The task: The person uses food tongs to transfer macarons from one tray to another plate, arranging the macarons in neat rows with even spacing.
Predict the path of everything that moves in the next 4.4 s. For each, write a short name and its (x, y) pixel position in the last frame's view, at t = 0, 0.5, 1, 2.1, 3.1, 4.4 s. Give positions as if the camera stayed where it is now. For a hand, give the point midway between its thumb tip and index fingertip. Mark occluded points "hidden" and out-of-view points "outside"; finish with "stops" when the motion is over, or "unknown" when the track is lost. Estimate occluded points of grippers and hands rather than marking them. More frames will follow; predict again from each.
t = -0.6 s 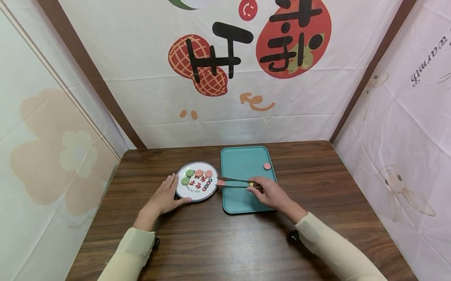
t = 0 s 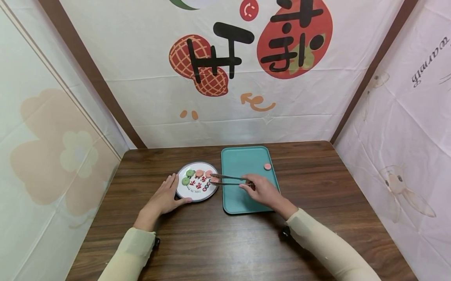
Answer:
metal food tongs: (231, 180) (225, 179) (220, 178) (214, 179) stops
pink macaron: (214, 180) (208, 178) (203, 178) (199, 180) stops
right hand: (231, 183) (224, 181) (219, 179) (212, 182) stops

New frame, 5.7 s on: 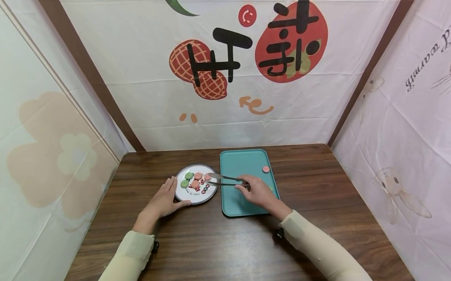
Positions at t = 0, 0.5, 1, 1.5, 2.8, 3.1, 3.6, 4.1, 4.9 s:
metal food tongs: (228, 180) (235, 181) (243, 181) (250, 181) (263, 186) (266, 187) (268, 187) (268, 187) (263, 185)
right hand: (226, 183) (233, 183) (242, 184) (249, 185) (263, 189) (265, 190) (267, 191) (267, 191) (262, 189)

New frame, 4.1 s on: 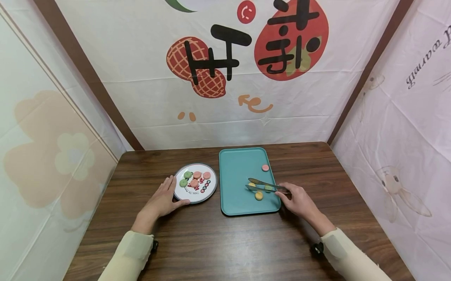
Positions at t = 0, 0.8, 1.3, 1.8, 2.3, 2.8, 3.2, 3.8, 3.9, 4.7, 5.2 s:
metal food tongs: (267, 187) (263, 184) (258, 183) (253, 182) (247, 180) (242, 180) (237, 180) (230, 180) (229, 180) (224, 180) (222, 182)
yellow macaron: (252, 185) (247, 183) (243, 181) (237, 180) (231, 179) (226, 179) (221, 179) (213, 180) (213, 180) (209, 181) (207, 183)
right hand: (266, 190) (262, 188) (257, 187) (253, 185) (247, 184) (241, 182) (236, 182) (229, 181) (228, 181) (221, 181) (219, 183)

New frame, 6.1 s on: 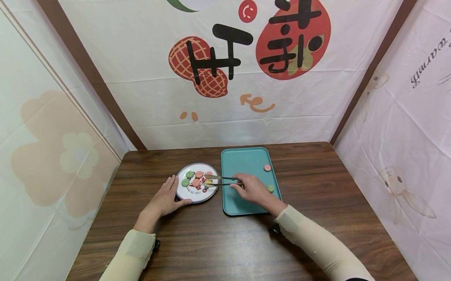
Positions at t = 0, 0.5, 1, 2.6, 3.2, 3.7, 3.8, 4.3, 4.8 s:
metal food tongs: (224, 181) (230, 179) (239, 179) (262, 176) (270, 179) (275, 182) (276, 183) (280, 185) (284, 187)
right hand: (222, 182) (228, 181) (235, 180) (261, 180) (269, 183) (274, 187) (275, 187) (279, 189) (283, 192)

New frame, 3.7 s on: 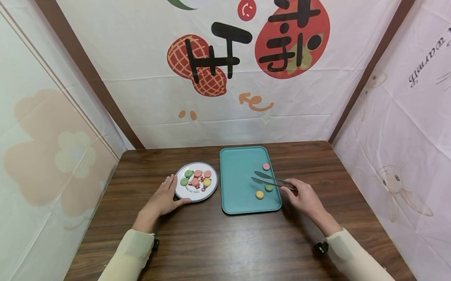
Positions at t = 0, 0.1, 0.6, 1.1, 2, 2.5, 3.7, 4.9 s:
metal food tongs: (274, 181) (275, 182) (279, 184) (283, 186) (284, 189) (284, 188) (272, 185) (259, 183)
green macaron: (269, 187) (269, 187) (269, 187) (269, 187) (269, 187) (269, 186) (256, 183) (244, 180)
right hand: (273, 186) (274, 186) (278, 188) (282, 191) (284, 193) (284, 193) (271, 189) (259, 187)

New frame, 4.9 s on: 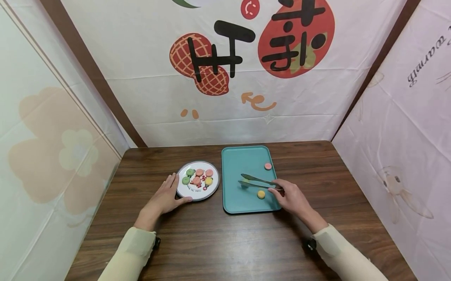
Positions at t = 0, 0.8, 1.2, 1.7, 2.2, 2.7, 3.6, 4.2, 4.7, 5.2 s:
metal food tongs: (261, 183) (253, 182) (249, 181) (242, 180) (237, 180) (231, 180) (222, 181) (217, 182) (210, 184) (203, 185)
green macaron: (245, 180) (238, 180) (233, 179) (227, 178) (221, 178) (216, 179) (207, 179) (202, 181) (195, 183) (188, 185)
right hand: (260, 187) (252, 186) (248, 185) (242, 184) (236, 183) (231, 183) (221, 183) (217, 184) (211, 185) (203, 187)

